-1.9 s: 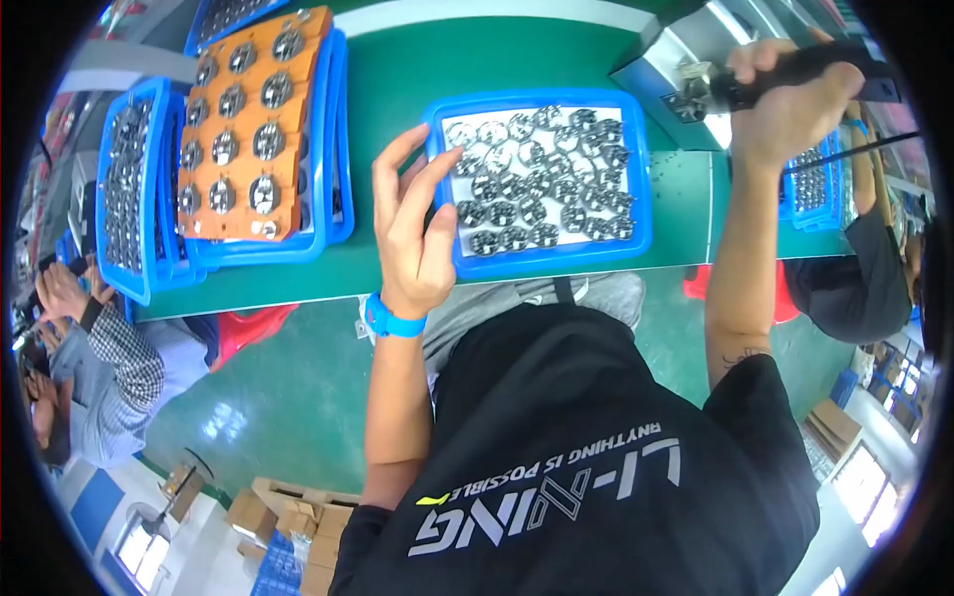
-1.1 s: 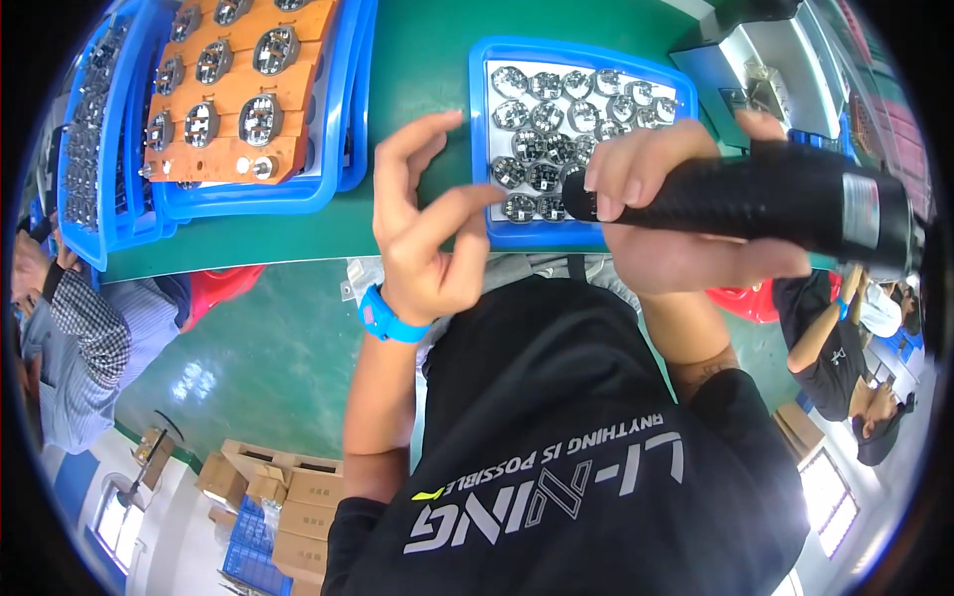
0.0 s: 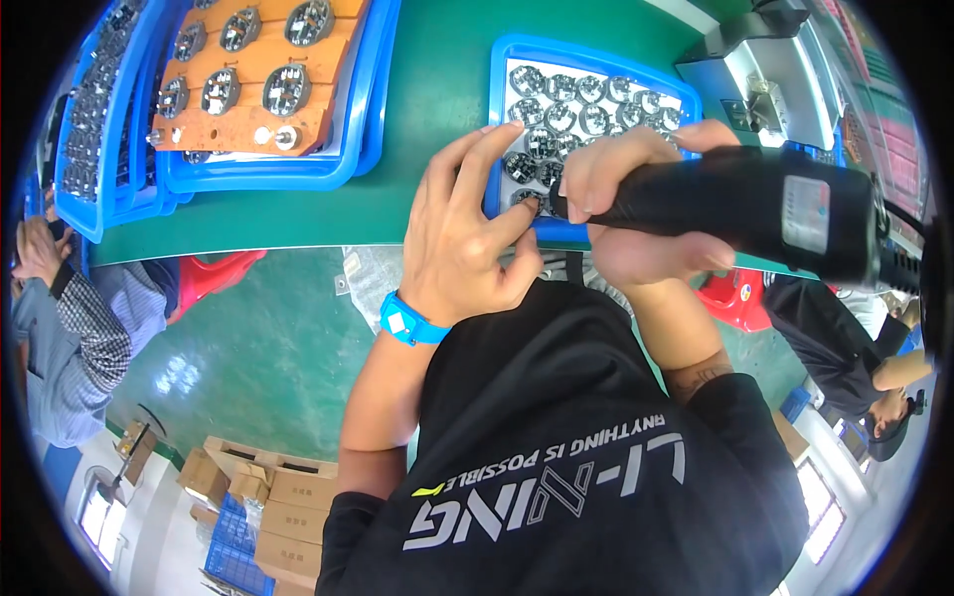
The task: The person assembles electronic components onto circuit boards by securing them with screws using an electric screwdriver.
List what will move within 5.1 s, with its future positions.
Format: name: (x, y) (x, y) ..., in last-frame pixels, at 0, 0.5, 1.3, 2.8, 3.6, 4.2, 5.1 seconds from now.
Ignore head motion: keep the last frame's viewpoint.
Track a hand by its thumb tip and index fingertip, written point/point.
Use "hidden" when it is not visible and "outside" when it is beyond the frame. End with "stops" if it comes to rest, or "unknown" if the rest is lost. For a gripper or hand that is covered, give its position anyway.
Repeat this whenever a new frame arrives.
black electric screwdriver: (723, 203) (836, 190) (876, 149) (726, 168) (881, 194) (855, 135) (844, 173)
left hand: (522, 235)/(525, 208) (535, 244)/(526, 213) (533, 227)/(523, 193) (501, 208)/(516, 188) (492, 216)/(510, 192) (491, 205)/(510, 169) (549, 204)/(559, 167)
right hand: (750, 316)/(687, 119) (875, 271)/(827, 100) (898, 169)/(868, 102) (706, 249)/(622, 84) (911, 249)/(880, 125) (908, 169)/(868, 98) (894, 250)/(867, 125)

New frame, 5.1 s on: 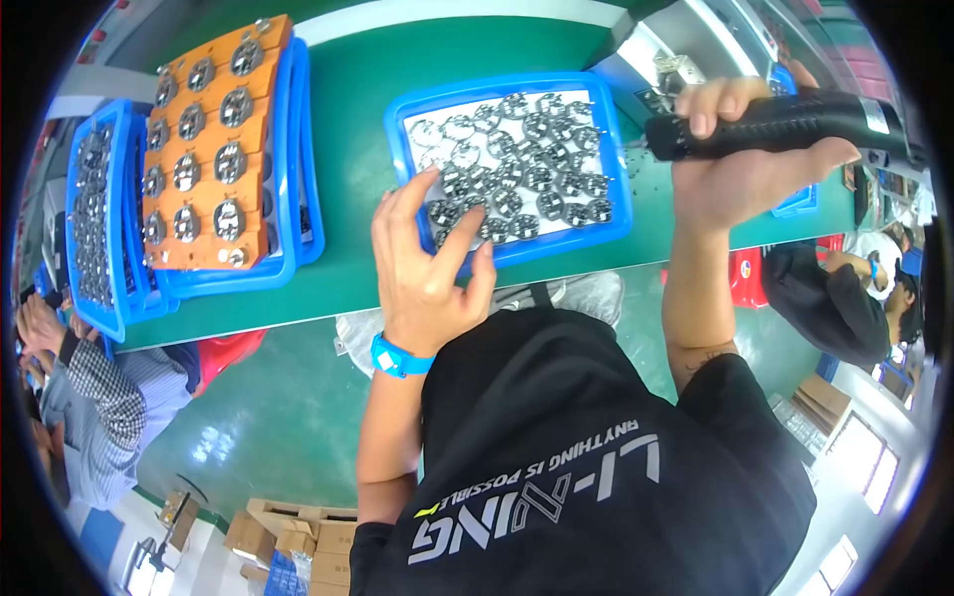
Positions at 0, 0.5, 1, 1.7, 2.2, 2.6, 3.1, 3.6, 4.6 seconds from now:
black electric screwdriver: (775, 125) (794, 82) (690, 185) (644, 178) (620, 138) (787, 109) (797, 79) (722, 133) (620, 167)
left hand: (481, 247)/(479, 213) (476, 244)/(478, 215) (482, 240)/(476, 214) (484, 239)/(480, 216) (483, 236)/(481, 214) (484, 242)/(479, 219) (485, 242)/(475, 218) (492, 246)/(472, 217) (507, 254)/(471, 213)
right hand: (858, 190)/(788, 58) (851, 97)/(796, 36) (769, 255)/(688, 79) (709, 255)/(620, 83) (605, 199)/(548, 81) (861, 171)/(773, 18) (854, 103)/(794, 28) (814, 194)/(714, 55) (701, 235)/(564, 77)

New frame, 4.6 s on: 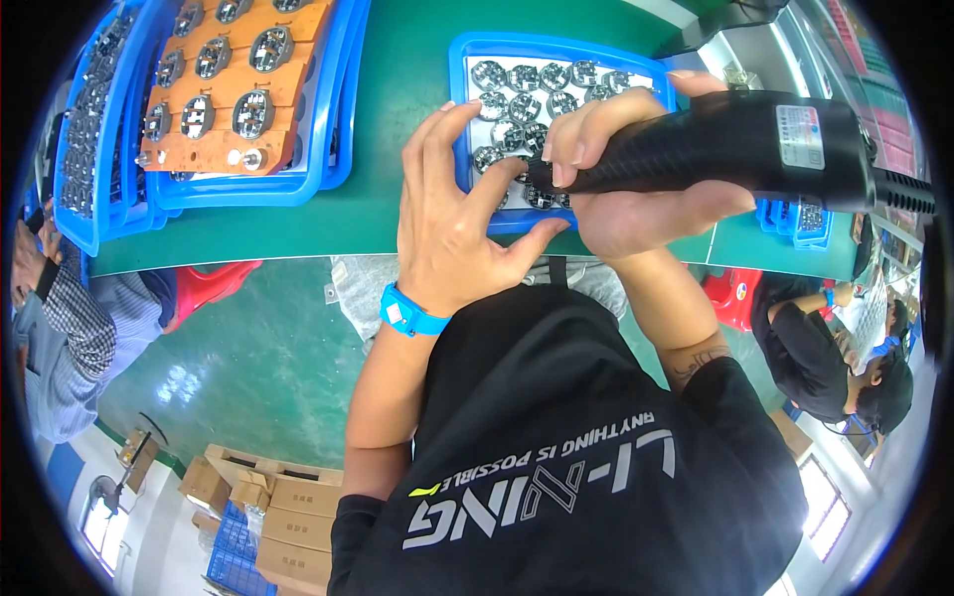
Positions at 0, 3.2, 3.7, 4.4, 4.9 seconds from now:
black electric screwdriver: (708, 150) hidden hidden (851, 183) (842, 146)
left hand: (544, 220)/(518, 168) (526, 197)/(536, 182) (529, 204)/(538, 184) (533, 238)/(531, 211) (536, 234)/(531, 207)

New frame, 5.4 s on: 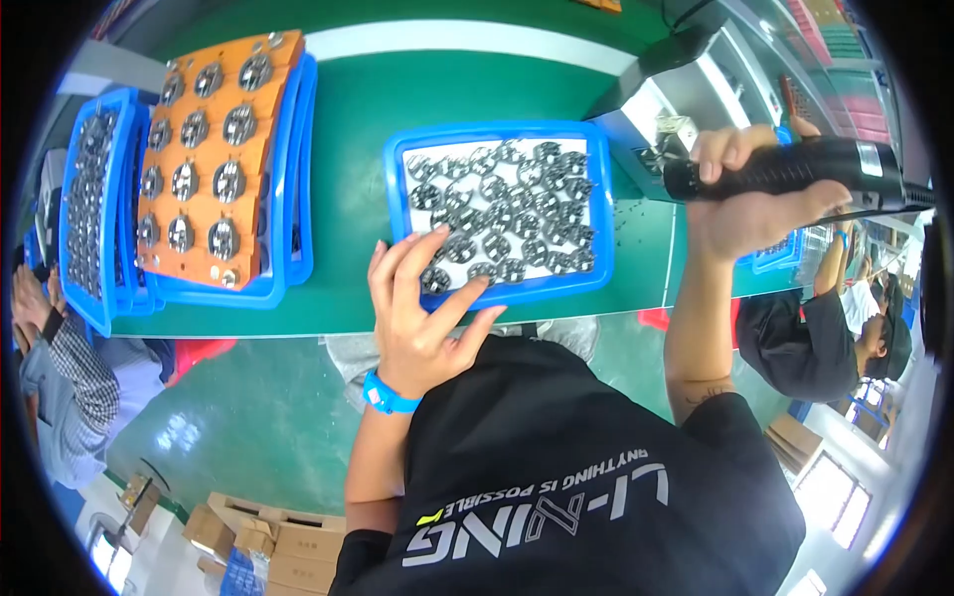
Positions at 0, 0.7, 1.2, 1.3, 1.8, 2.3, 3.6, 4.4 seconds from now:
black electric screwdriver: (783, 170) (800, 201) (815, 167) (808, 156) (700, 257) (643, 269) (802, 159) (672, 264)
right hand: (848, 217)/(788, 110) (863, 265)/(820, 145) (870, 214)/(826, 115) (862, 191)/(814, 103) (769, 345)/(726, 166) (696, 366)/(642, 189) (853, 219)/(813, 107) (761, 329)/(692, 167)

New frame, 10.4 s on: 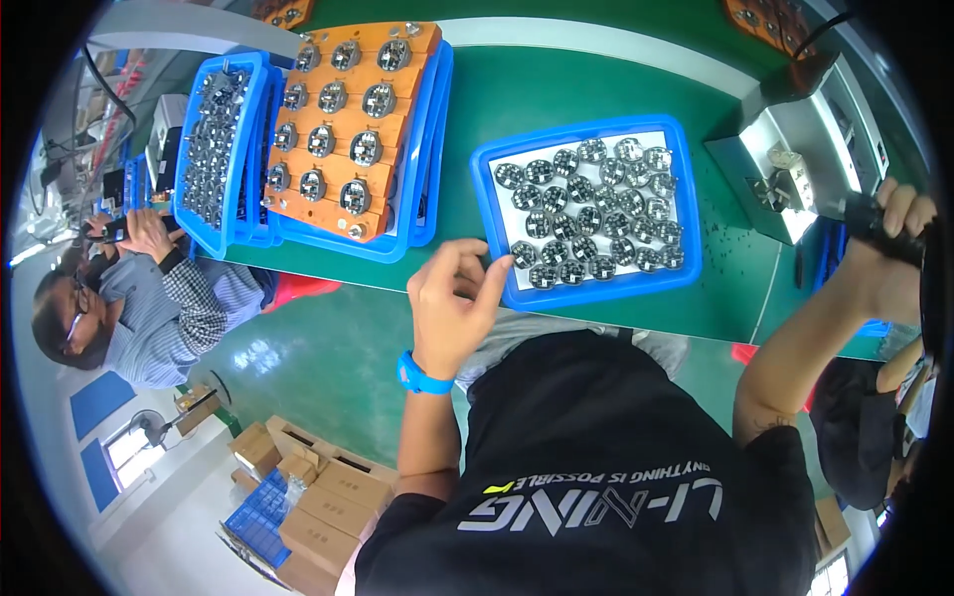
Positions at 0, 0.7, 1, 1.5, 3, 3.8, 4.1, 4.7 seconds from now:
black electric screwdriver: (902, 238) (909, 282) (890, 238) (869, 202) (638, 122) (908, 242) (898, 211) (676, 159)
left hand: (501, 261)/(485, 253) (524, 238)/(523, 205) (530, 250)/(520, 204) (518, 264)/(521, 204) (516, 243)/(518, 203) (511, 241)/(520, 201) stops

